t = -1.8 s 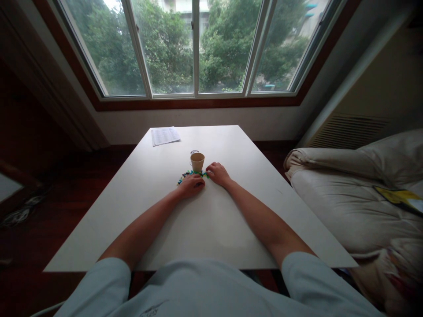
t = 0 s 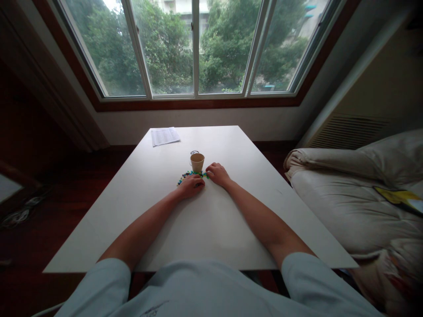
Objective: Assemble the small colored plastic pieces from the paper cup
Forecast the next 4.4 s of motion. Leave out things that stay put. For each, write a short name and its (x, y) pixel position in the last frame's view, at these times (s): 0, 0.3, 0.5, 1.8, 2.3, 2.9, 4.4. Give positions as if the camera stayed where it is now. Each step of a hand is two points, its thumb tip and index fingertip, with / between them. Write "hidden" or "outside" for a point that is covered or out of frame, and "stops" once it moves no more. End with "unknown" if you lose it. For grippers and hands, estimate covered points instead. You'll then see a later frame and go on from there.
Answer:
left hand: (203, 186)/(204, 187) (203, 186)/(204, 187) (203, 186)/(204, 187) (197, 179)/(198, 181) (202, 186)/(203, 183) (203, 188)/(204, 185) (201, 184)/(202, 182)

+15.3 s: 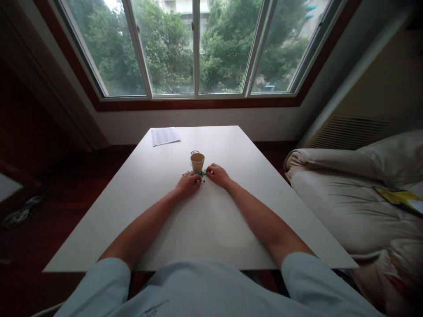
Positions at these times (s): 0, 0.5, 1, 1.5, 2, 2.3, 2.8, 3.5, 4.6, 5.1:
right hand: (207, 173)/(207, 174) (207, 173)/(207, 174) (207, 174)/(206, 174) (207, 174)/(207, 174) (208, 174)/(207, 174) (209, 173)/(208, 173) (210, 172)/(208, 173) (210, 170)/(207, 171) (202, 168)/(201, 155) (211, 167)/(210, 169)

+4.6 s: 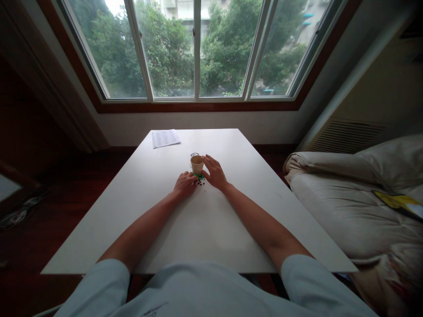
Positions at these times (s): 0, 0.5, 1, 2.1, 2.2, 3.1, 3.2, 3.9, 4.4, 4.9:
left hand: (196, 182)/(197, 182) (197, 179)/(199, 180) (198, 178)/(198, 180) (191, 172)/(194, 171) (190, 171)/(194, 171) (199, 171)/(201, 164) (199, 172)/(201, 165) (187, 170)/(190, 172) (187, 175)/(187, 174) (192, 178)/(192, 174)
right hand: (202, 170)/(201, 157) (210, 169)/(210, 171) (211, 178)/(211, 177) (212, 171)/(212, 170) (212, 171)/(212, 170) (214, 172)/(211, 169) (214, 172)/(211, 169) (214, 168)/(209, 169) (208, 168)/(203, 164) (201, 172)/(199, 161)

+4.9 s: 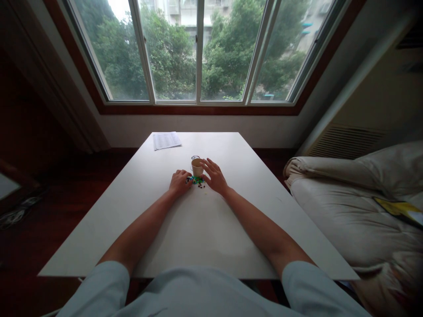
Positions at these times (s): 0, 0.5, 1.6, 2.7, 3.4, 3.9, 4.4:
right hand: (202, 175)/(200, 164) (210, 174)/(207, 172) (207, 178)/(204, 176) (207, 179)/(204, 177) (206, 179)/(204, 180) stops

